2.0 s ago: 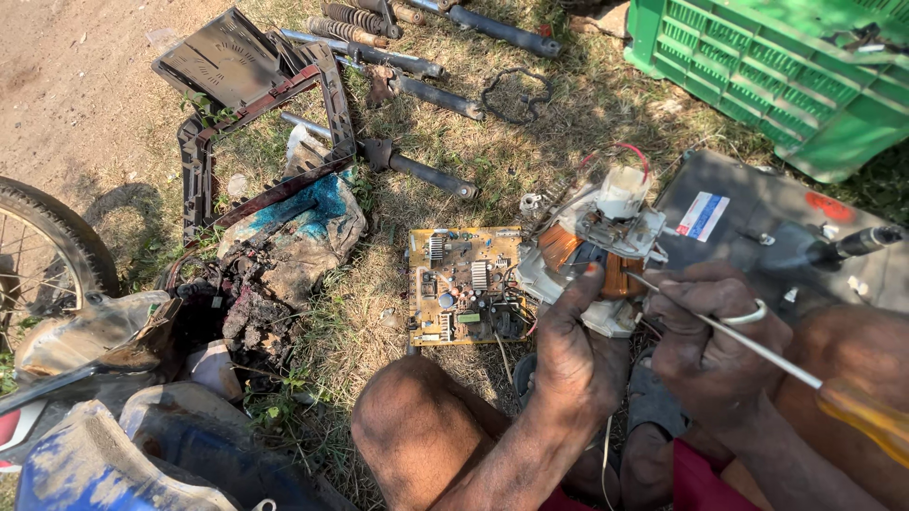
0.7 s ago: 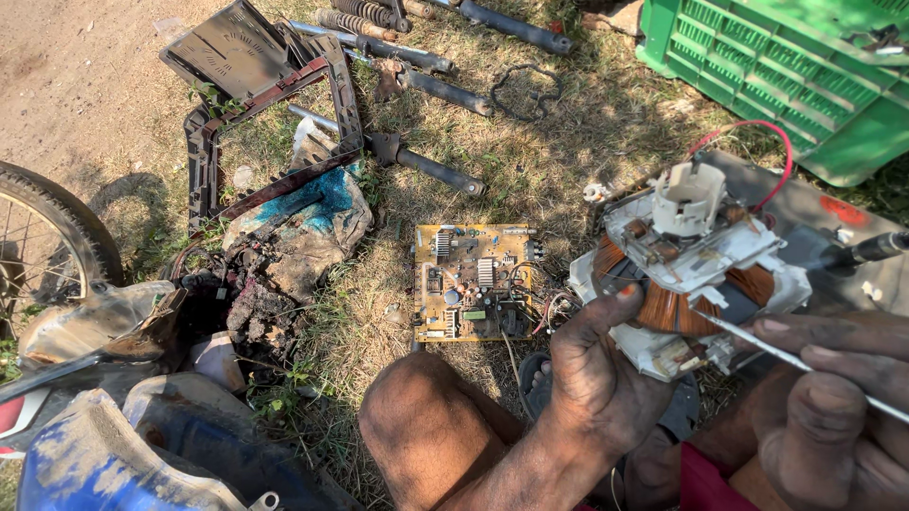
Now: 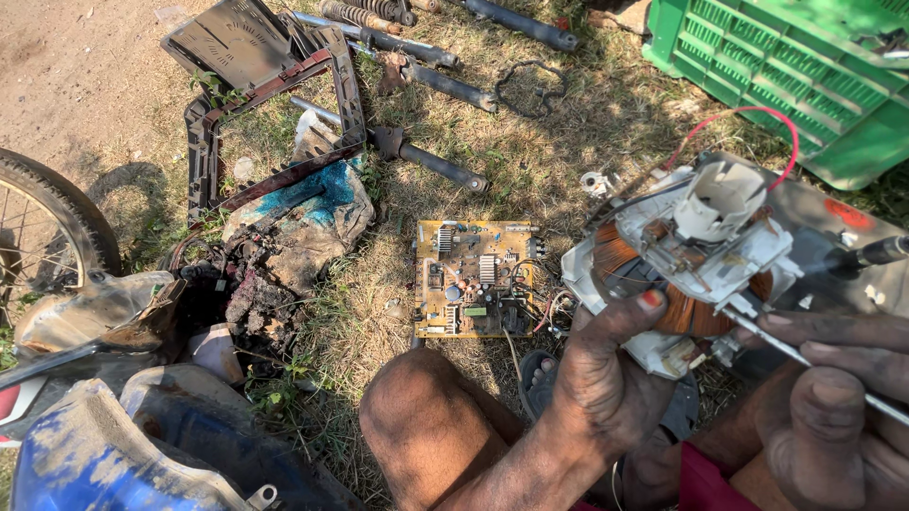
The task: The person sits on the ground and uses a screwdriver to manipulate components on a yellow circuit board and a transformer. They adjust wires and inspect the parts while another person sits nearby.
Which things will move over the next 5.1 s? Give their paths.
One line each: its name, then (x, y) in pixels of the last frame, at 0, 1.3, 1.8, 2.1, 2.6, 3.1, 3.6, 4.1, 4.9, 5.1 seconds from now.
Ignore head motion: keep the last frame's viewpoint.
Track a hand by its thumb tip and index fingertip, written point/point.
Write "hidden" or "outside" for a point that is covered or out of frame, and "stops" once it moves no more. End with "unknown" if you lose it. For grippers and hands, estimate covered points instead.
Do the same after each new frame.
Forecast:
copper coil transformer in white plastic frame: (682, 270) (629, 265) (626, 262) (613, 275) (636, 267) (671, 280) (686, 328) (684, 312) (671, 296) (671, 296)
orange-handled screwdriver: (852, 389) (837, 300) (789, 265) (763, 334) (752, 318) (762, 296) (767, 310) (754, 298) (767, 362) (756, 359)
left hand: (652, 300)/(665, 242) (649, 309)/(627, 253) (647, 296)/(619, 248) (625, 310)/(610, 266) (655, 346)/(657, 287) (659, 334)/(683, 314) (663, 300)/(657, 238) (644, 290)/(645, 245) (588, 295)/(631, 271) (592, 296)/(628, 269)
right hand: (806, 371)/(822, 367) (719, 287)/(725, 292) (704, 295)/(716, 292) (714, 290)/(718, 281) (702, 300)/(713, 247) (712, 278)/(725, 252) (697, 289)/(685, 259) (723, 264)/(705, 230) (677, 325)/(676, 313) (667, 328)/(669, 310)

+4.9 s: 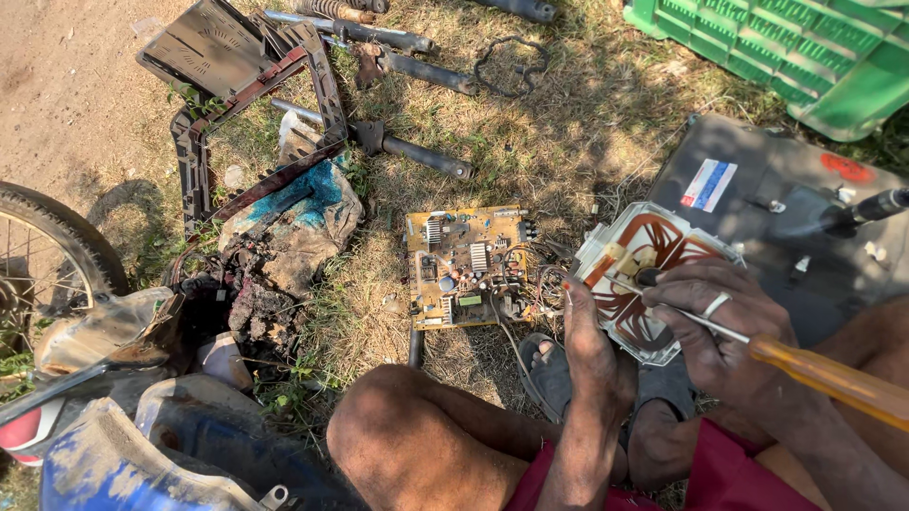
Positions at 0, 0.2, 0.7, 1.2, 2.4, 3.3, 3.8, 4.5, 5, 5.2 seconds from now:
orange-handled screwdriver: (747, 341) (738, 338) (761, 364) (758, 369) (746, 360) (748, 371) (750, 362) (735, 358) (690, 371) (698, 366)
left hand: (565, 281)/(611, 252) (568, 283)/(608, 251) (583, 288)/(614, 252) (582, 279)/(612, 243) (576, 281)/(617, 250) (575, 281)/(603, 250) (580, 281)/(602, 244) (579, 277)/(595, 249) stops
right hand: (656, 308)/(654, 296) (647, 310)/(647, 292) (643, 309)/(646, 297) (641, 309)/(646, 299) (637, 292)/(648, 283) (631, 306)/(640, 295) (642, 281)/(655, 278) (632, 290)/(645, 287) (612, 304)/(622, 300) (622, 294)/(627, 286)

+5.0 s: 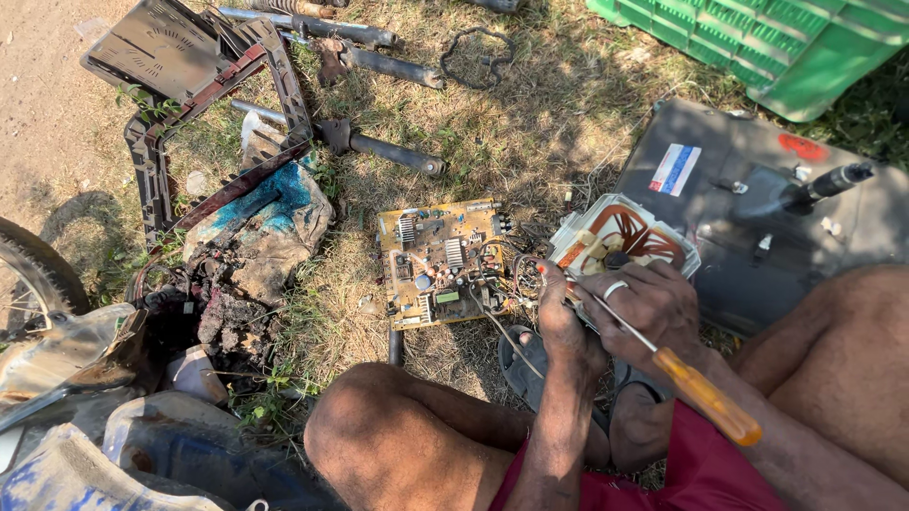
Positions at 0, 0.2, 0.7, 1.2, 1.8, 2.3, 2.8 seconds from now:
copper coil transformer in white plastic frame: (622, 257) (626, 253) (618, 251) (623, 247) (636, 262) (658, 275) (654, 277)
orange-handled screwdriver: (658, 352) (665, 347) (661, 349) (715, 313) (724, 400) (719, 433) (703, 442)
left hand: (548, 263)/(587, 242) (546, 263)/(584, 243) (540, 262)/(572, 240) (545, 264)/(556, 229) (531, 277)/(590, 236) (530, 311)/(587, 248) (528, 309)/(606, 252)
right hand: (581, 291)/(590, 287) (590, 280)/(594, 272) (583, 288)/(588, 278) (607, 258)/(612, 250) (624, 305)/(631, 284) (651, 381)/(650, 356) (629, 371)/(622, 342)

